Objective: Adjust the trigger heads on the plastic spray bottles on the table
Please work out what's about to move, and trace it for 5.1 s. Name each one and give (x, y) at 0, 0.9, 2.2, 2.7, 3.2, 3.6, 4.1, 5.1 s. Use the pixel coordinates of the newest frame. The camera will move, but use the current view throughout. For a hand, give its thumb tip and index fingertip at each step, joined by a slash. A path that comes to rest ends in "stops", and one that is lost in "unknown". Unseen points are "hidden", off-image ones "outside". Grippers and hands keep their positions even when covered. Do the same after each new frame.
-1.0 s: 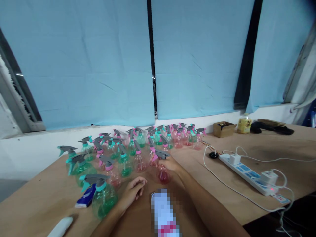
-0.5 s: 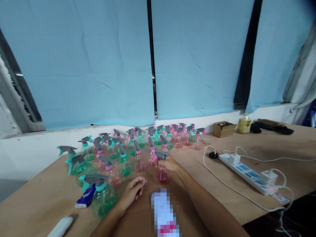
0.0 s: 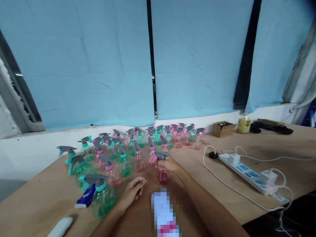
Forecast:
pink spray bottle: (162, 170) (162, 170) (180, 154) stops
green spray bottle: (103, 197) (103, 197) (103, 197) (103, 197) (119, 172) (157, 168) stops
right hand: (159, 164)/(154, 162) (158, 164)/(157, 164) (178, 150)/(185, 143) (111, 181)/(112, 168) (126, 154)/(127, 152) (151, 153)/(150, 150) (151, 159)/(146, 156) (152, 159)/(147, 159)

